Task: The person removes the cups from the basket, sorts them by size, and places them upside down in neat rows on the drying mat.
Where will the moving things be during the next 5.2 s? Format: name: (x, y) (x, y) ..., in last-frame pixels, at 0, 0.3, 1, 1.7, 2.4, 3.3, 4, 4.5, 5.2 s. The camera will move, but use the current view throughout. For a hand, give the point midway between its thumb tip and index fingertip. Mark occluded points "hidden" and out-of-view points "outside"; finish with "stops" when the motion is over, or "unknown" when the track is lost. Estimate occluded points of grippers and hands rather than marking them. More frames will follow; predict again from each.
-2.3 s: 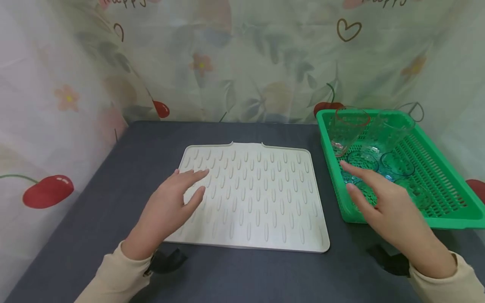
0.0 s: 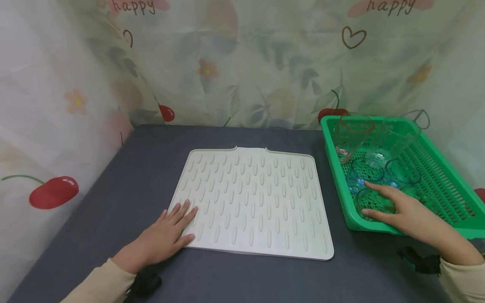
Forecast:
small green glass: (373, 205) (373, 205) (373, 204) (375, 194) (364, 180) (293, 209) (283, 217) (281, 216) (276, 216)
right hand: (358, 194) (358, 195) (358, 197) (372, 185) (369, 176) (290, 206) (280, 215) stops

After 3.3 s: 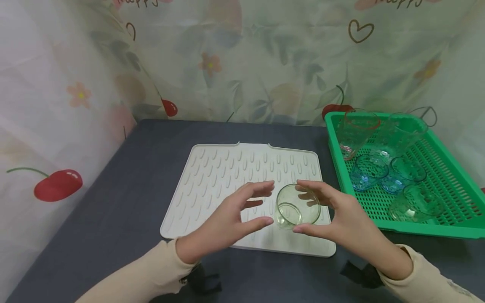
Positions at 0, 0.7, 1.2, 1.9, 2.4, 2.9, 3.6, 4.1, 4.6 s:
small green glass: (296, 206) (285, 214) (283, 213) (278, 213) (278, 211) (276, 211) (283, 210) (286, 187) (274, 156)
left hand: (272, 200) (278, 210) (275, 212) (270, 209) (268, 206) (265, 206) (263, 211) (244, 194) (207, 187)
right hand: (293, 203) (282, 212) (280, 212) (282, 212) (279, 217) (279, 220) (289, 209) (296, 182) (279, 149)

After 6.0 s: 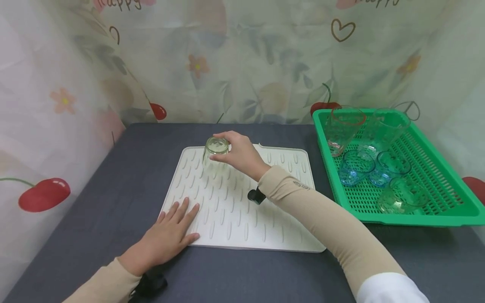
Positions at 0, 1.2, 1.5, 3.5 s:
small green glass: (216, 153) (207, 159) stops
right hand: (213, 147) (204, 151) (203, 151) (221, 144)

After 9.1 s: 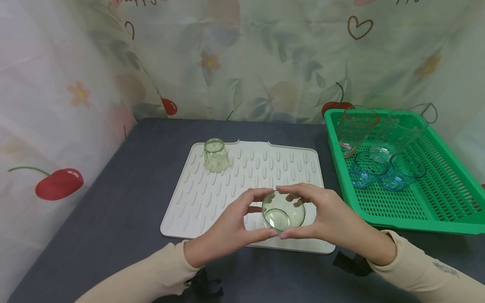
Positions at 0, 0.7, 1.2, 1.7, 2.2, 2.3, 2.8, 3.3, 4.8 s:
small green glass: (283, 212) (278, 212) (277, 210) (276, 209) (274, 210) (274, 210) (270, 208) (281, 203) (264, 154)
left hand: (275, 209) (270, 209) (268, 207) (268, 206) (266, 206) (266, 207) (261, 202) (257, 203) (208, 194)
right hand: (278, 211) (279, 209) (281, 210) (277, 215) (274, 217) (274, 216) (279, 216) (290, 203) (268, 146)

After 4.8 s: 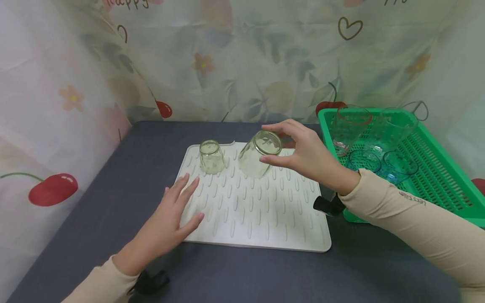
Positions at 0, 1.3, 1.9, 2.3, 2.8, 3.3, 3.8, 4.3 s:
small green glass: (258, 154) (240, 157) stops
left hand: (204, 195) (208, 213) unknown
right hand: (262, 146) (237, 148) (235, 149) (234, 149) (233, 151) (234, 152) (233, 151) (237, 144)

